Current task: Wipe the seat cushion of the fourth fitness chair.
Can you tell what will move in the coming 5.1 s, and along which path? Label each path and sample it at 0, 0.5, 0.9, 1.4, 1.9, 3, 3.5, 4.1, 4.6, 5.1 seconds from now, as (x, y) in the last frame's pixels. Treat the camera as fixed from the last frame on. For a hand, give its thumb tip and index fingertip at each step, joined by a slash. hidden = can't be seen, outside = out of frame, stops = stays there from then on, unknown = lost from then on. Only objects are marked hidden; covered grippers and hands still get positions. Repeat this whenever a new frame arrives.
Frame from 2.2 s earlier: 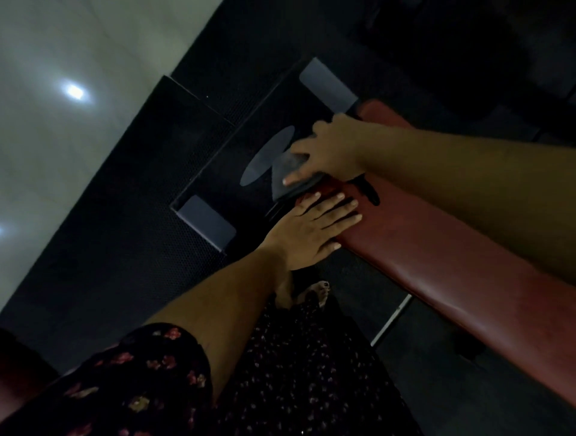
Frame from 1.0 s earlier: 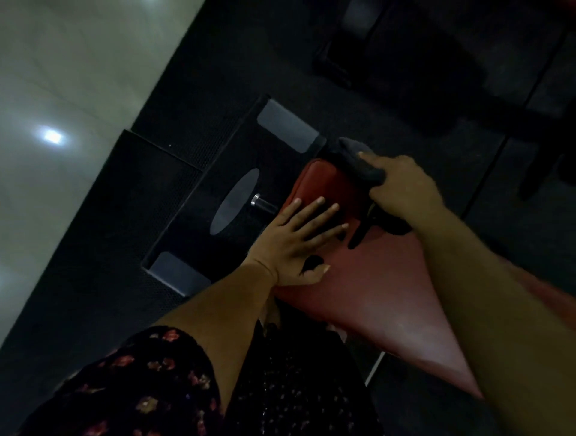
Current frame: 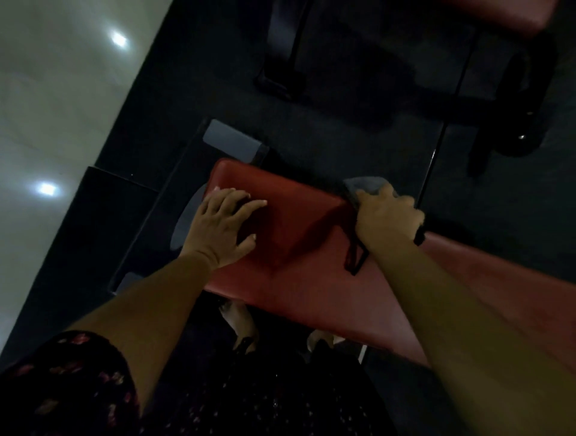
grey and yellow cleaning cloth: (369, 190) (423, 209) (448, 217) (472, 225) (498, 236) outside outside outside outside outside
left hand: (257, 232)/(261, 195) (347, 224)/(327, 184) (366, 231)/(360, 197) (367, 228)/(357, 198) (376, 229)/(357, 197) (495, 274)/(493, 251) (521, 301)/(544, 276) outside stops
right hand: (363, 207)/(364, 187) (421, 224)/(423, 208) (453, 245)/(438, 216) (478, 256)/(467, 225) (502, 259)/(484, 235) outside outside outside outside outside

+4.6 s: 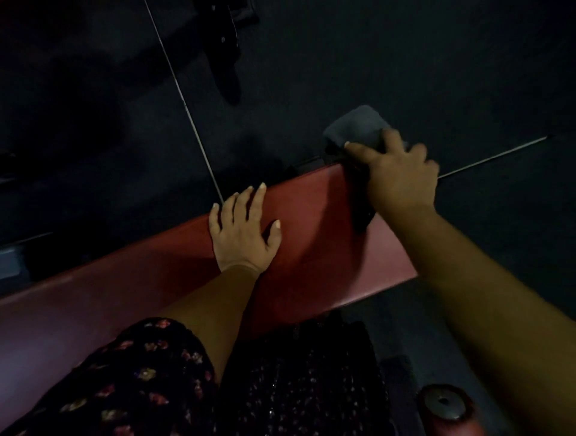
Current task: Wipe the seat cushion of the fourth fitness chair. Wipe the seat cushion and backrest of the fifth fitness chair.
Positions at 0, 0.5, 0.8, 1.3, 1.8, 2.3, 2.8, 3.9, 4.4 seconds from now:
grey and yellow cleaning cloth: (362, 132) (391, 132) (420, 196) (332, 357) hidden hidden hidden hidden hidden
left hand: (274, 219)/(257, 188) (275, 222)/(258, 187) (277, 232)/(265, 187) (174, 338)/(194, 262) unknown
right hand: (372, 166)/(353, 139) (389, 182)/(381, 138) (405, 250)/(407, 204) (333, 392)/(336, 324) unknown

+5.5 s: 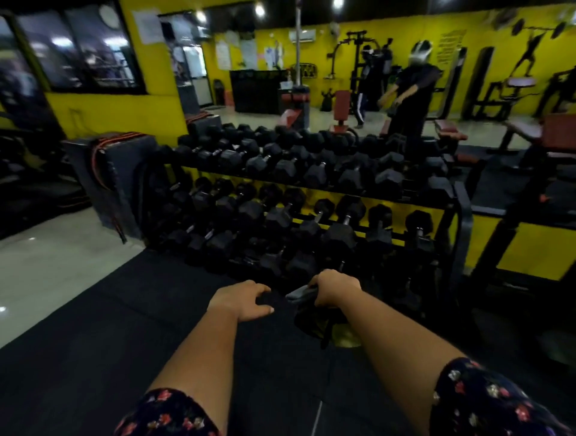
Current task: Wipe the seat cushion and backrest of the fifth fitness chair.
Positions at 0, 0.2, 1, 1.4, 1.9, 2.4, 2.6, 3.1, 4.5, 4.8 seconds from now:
grey and yellow cleaning cloth: (322, 318) (284, 282) (117, 284) outside outside outside outside hidden hidden hidden
left hand: (274, 307)/(271, 286) (241, 279)/(238, 263) (69, 305)/(57, 300) outside outside outside outside unknown
right hand: (320, 300)/(309, 287) (281, 266)/(273, 261) (109, 276)/(104, 277) outside outside outside outside unknown

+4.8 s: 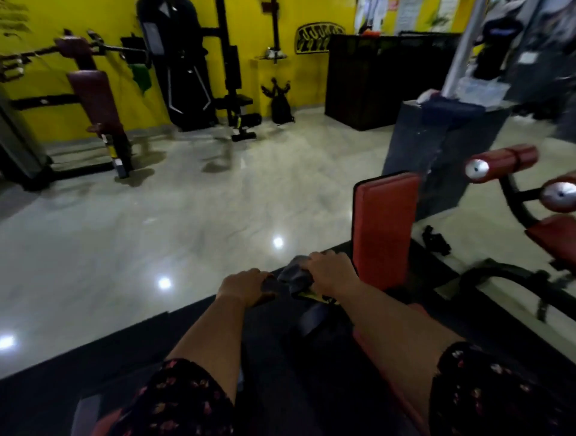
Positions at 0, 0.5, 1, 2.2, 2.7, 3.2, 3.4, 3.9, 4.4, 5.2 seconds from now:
grey and yellow cleaning cloth: (301, 280) (402, 289) (488, 299) (483, 342) (504, 408) (478, 425) (480, 429) (507, 418) outside (504, 404)
left hand: (277, 293)/(272, 276) (380, 282)/(388, 264) (438, 280)/(444, 265) (442, 302)/(465, 286) (410, 325)/(422, 313) (403, 328)/(405, 319) stops
right hand: (312, 278)/(302, 261) (419, 292)/(418, 280) (504, 301)/(501, 288) (491, 344)/(508, 339) (495, 419)/(522, 416) (449, 412)/(480, 428) (456, 422)/(475, 423) (499, 420)/(516, 412) outside (490, 401)/(506, 394)

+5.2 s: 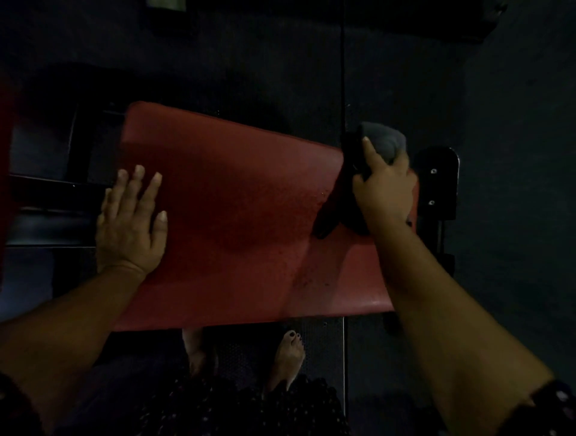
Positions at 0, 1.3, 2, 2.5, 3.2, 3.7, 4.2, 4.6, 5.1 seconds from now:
grey and yellow cleaning cloth: (376, 157) (322, 155) (267, 322) (246, 167) (226, 276) (205, 194) (166, 232) (126, 298) (120, 110)
left hand: (160, 208)/(149, 173) (159, 208)/(149, 171) (161, 208)/(155, 176) (162, 209)/(156, 177) (162, 210)/(161, 178) (46, 231)/(21, 170) unknown
right hand: (360, 173)/(368, 136) (315, 180)/(311, 138) (258, 371)/(246, 325) (260, 195)/(237, 156) (230, 345)/(208, 291) (230, 212)/(191, 193) (185, 272)/(143, 237) (165, 316)/(114, 325) (148, 137)/(107, 104)

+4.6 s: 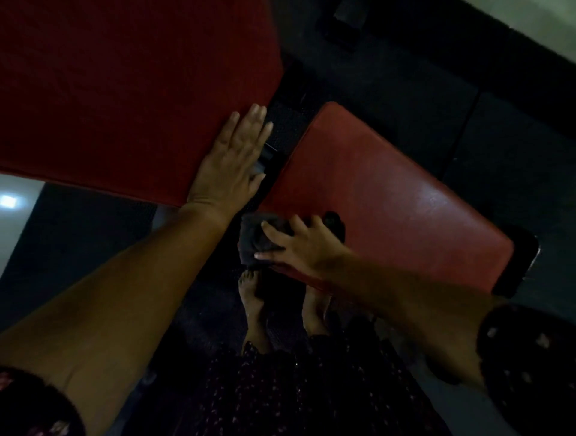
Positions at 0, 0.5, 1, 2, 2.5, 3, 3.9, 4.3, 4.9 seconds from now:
grey and yellow cleaning cloth: (267, 236) (327, 106) (378, 146) (384, 146) (414, 169) (452, 201) (494, 225) (510, 241) (496, 288)
right hand: (287, 261)/(254, 250) (334, 132)/(319, 98) (384, 166)/(368, 138) (378, 131)/(372, 107) (408, 154)/(406, 133) (451, 189)/(451, 167) (492, 228)/(506, 207) (508, 246)/(521, 224) (498, 281)/(516, 269)

